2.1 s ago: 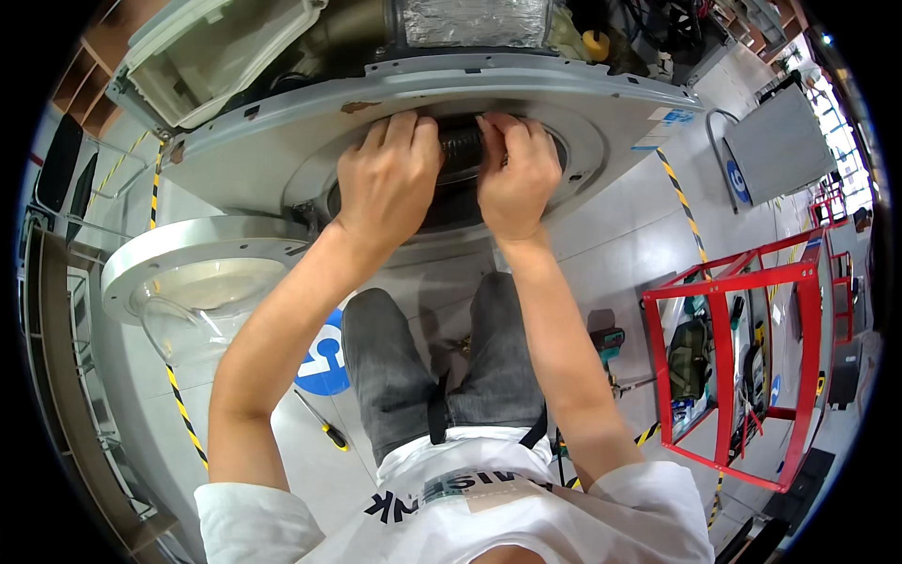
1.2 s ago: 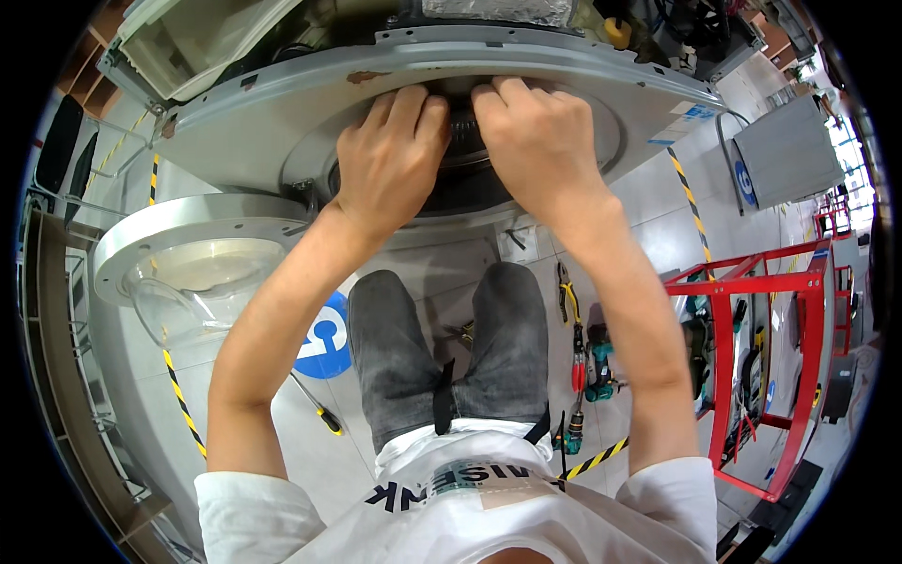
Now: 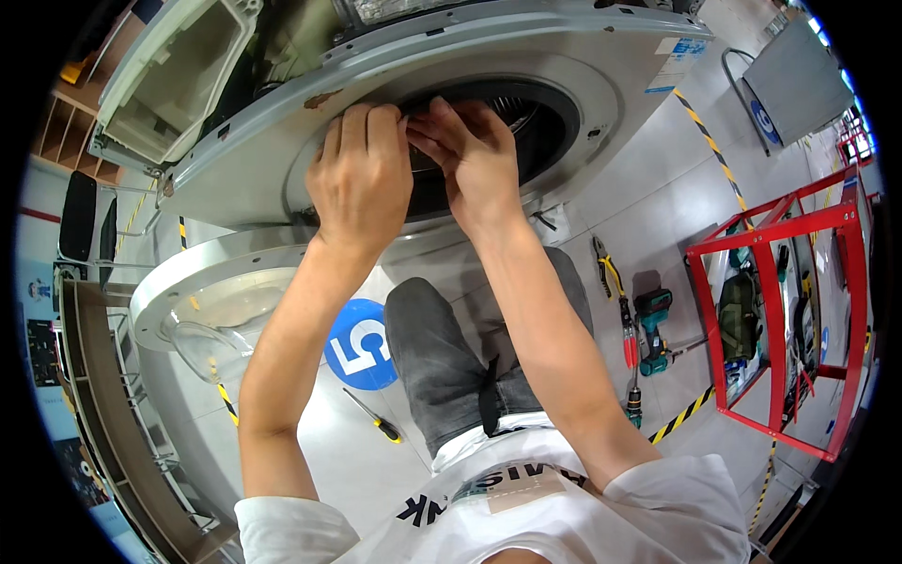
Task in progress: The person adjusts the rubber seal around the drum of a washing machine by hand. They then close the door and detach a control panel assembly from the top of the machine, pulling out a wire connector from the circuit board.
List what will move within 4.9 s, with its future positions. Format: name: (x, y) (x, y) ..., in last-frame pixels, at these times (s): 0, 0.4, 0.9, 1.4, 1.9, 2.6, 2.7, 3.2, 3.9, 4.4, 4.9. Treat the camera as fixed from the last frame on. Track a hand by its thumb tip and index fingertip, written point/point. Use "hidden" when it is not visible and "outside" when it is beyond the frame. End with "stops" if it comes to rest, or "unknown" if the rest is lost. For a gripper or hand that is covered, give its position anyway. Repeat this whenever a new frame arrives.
dark gray rubber door seal: (458, 147) (471, 143) (461, 138) (452, 140) (432, 146) (414, 153) (410, 158) (403, 159) (394, 167) (397, 162) (414, 152)
left hand: (400, 123)/(393, 121) (394, 126)/(391, 114) (394, 124)/(391, 118) (384, 133)/(375, 124) (379, 144)/(368, 135) (364, 151)/(356, 145) (362, 153)/(352, 147) (356, 165)/(340, 165) (362, 172)/(344, 168) (358, 173)/(344, 172) (355, 177)/(340, 174)
right hand: (442, 103)/(437, 107) (449, 103)/(442, 112) (416, 115)/(408, 125) (415, 117)/(409, 122) (402, 126)/(412, 128) (393, 125)/(409, 125) (383, 133)/(394, 127) (384, 129)/(401, 132) (371, 142)/(397, 134) (447, 99)/(442, 108) (452, 97)/(446, 109)

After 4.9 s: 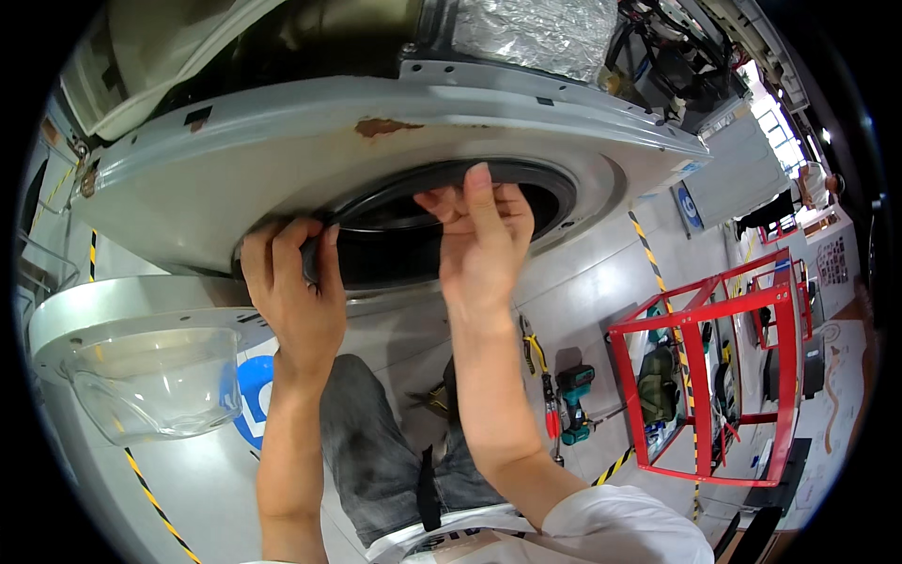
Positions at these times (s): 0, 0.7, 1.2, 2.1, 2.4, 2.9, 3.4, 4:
dark gray rubber door seal: (416, 220) (483, 213) (494, 221) (465, 216) (451, 210) (373, 213) (387, 249) (429, 212)
left hand: (328, 231)/(314, 224) (439, 192)/(445, 157) (432, 195)/(432, 142) (541, 197)/(527, 190) (542, 197)/(522, 200) (429, 273)/(430, 263) (391, 276)/(395, 270) (344, 288)/(335, 279)
right hand: (480, 168)/(464, 178) (561, 182)/(526, 181) (556, 204)/(514, 193) (495, 235)/(498, 251) (493, 246)/(504, 255) (477, 268)/(474, 263) (458, 281)/(462, 268) (359, 278)/(361, 255)

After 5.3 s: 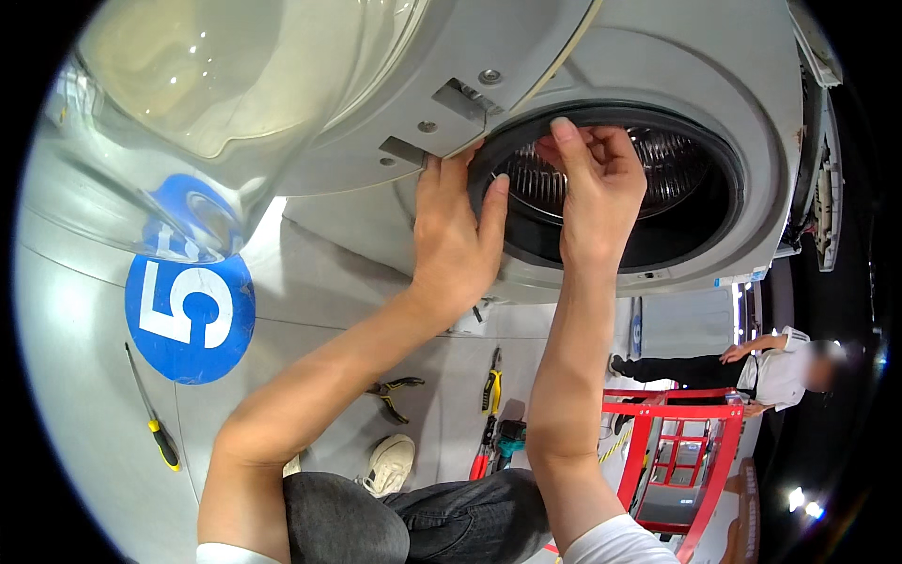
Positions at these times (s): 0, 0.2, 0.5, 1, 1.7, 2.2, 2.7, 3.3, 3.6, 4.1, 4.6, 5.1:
dark gray rubber door seal: (606, 186) (614, 188) (610, 186) (611, 186) (617, 186) (630, 189) (664, 182) (675, 172) (679, 175) (683, 172) stops
left hand: (496, 185)/(475, 141) (518, 196)/(496, 131) (516, 200)/(515, 124) (517, 205)/(511, 126) (515, 220)/(513, 135) (518, 220)/(544, 154) (615, 151)/(651, 110) (635, 139)/(646, 121) (641, 142)/(651, 119) (661, 139)/(666, 124) stops
right hand: (555, 124)/(563, 128) (538, 128)/(546, 132) (536, 130)/(543, 139) (532, 127)/(542, 141) (554, 103)/(557, 125) (615, 101)/(616, 116) (687, 158)/(714, 147) (700, 166)/(711, 148) (710, 178)/(707, 145) (713, 182)/(711, 159) (712, 172)/(712, 148) (708, 167)/(712, 148)

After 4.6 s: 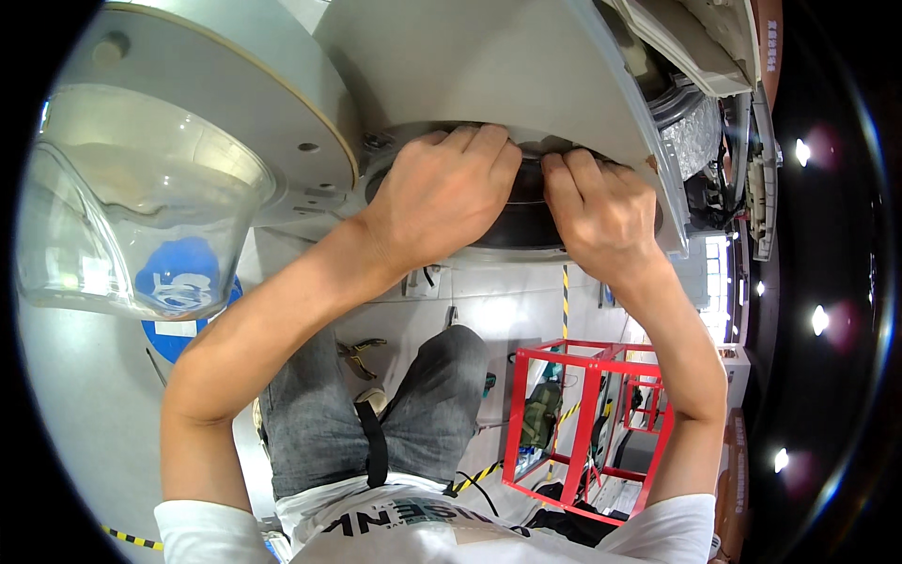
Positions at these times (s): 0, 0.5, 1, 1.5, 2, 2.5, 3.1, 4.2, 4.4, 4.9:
dark gray rubber door seal: (521, 202) (526, 200) (527, 202) (512, 197) (515, 200) (507, 200) (502, 196) (506, 200) (509, 198) (504, 192)
left hand: (494, 178)/(498, 162) (497, 175)/(501, 162) (496, 174)/(497, 167) (473, 177)/(479, 163) (464, 162)/(474, 155) (447, 157)/(458, 150) (435, 157)/(438, 156) (400, 159)/(399, 160) (404, 154)/(401, 160) (390, 157)/(384, 162)
right hand: (562, 190)/(560, 170) (558, 186)/(561, 170) (546, 209)/(549, 180) (525, 187)/(534, 158) (492, 180)/(496, 177) (471, 156)/(458, 160) (459, 150)/(451, 152) (409, 167)/(418, 159) (401, 166)/(413, 169) (382, 174)/(395, 165)

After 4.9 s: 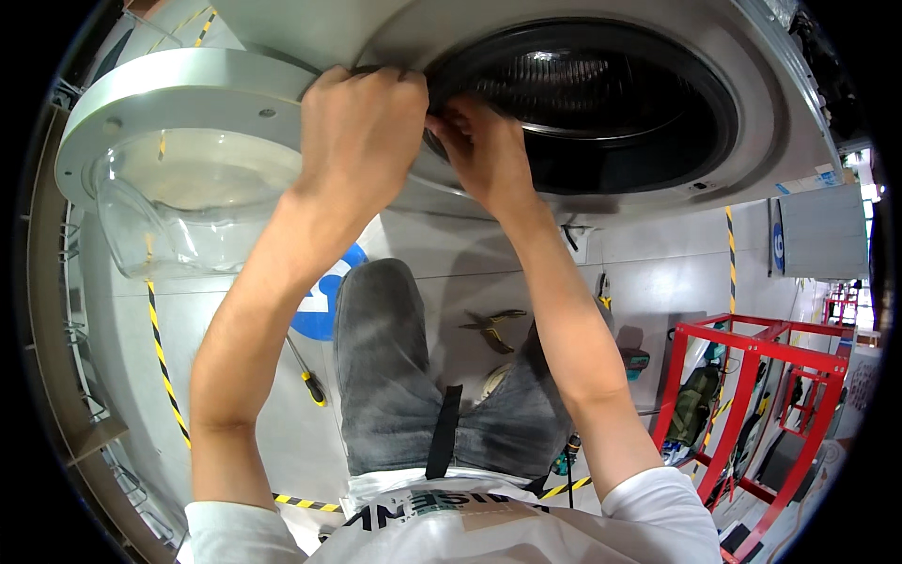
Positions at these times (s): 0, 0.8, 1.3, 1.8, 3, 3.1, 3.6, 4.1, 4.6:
dark gray rubber door seal: (575, 109) (577, 103) (575, 109) (554, 113) (554, 113) (550, 113) (548, 111) (545, 112) (557, 107)
left hand: (406, 102)/(400, 107) (405, 95)/(395, 96) (413, 213)/(408, 198) (449, 182)/(419, 136) (464, 170)/(454, 144) (453, 159)/(451, 144) (448, 152)/(451, 149) (453, 155)/(449, 154) (456, 157)/(455, 153)
right hand: (429, 124)/(444, 112) (425, 113)/(445, 104) (418, 130)/(441, 115) (428, 107)/(464, 123) (446, 140)/(472, 134) (452, 143)/(476, 139) (452, 144)/(478, 138) (453, 146)/(476, 139) (475, 160)/(486, 149)

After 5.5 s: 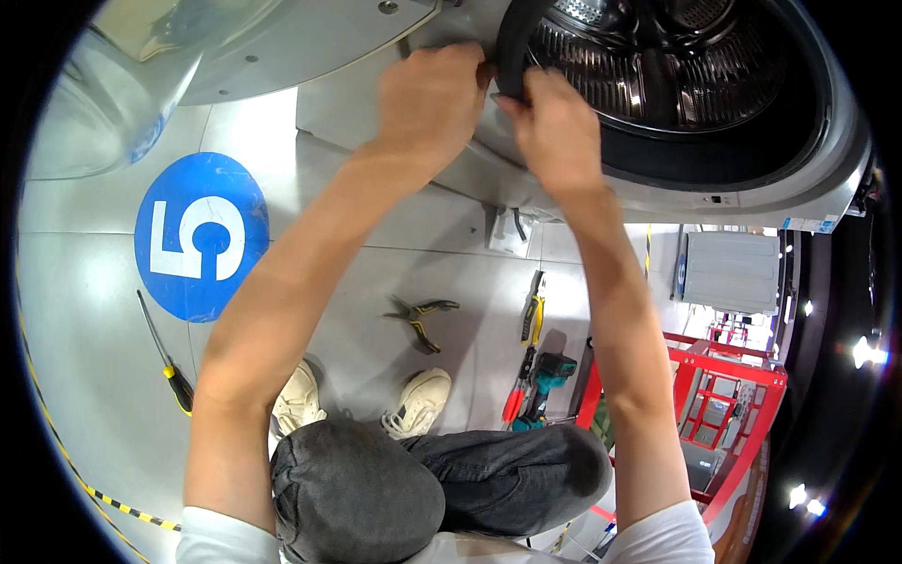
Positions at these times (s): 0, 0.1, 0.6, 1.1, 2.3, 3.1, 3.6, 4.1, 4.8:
dark gray rubber door seal: (662, 70) (660, 74) (649, 75) (642, 83) (634, 90) (624, 112) (585, 74) (586, 56) (564, 57)
left hand: (482, 67)/(471, 68) (477, 69)/(470, 66) (488, 86)/(483, 80) (478, 95)/(474, 91) (487, 101)/(471, 103) (511, 113)/(525, 86) (494, 100)/(516, 85) (504, 124)/(520, 111) (538, 144)/(556, 129)
right hand: (502, 99)/(526, 86) (501, 99)/(524, 87) (511, 95)/(526, 80) (513, 92)/(525, 76) (519, 104)/(531, 90) (536, 140)/(550, 127) (542, 145)/(556, 134) (573, 165)/(584, 149) (581, 177)/(592, 172)

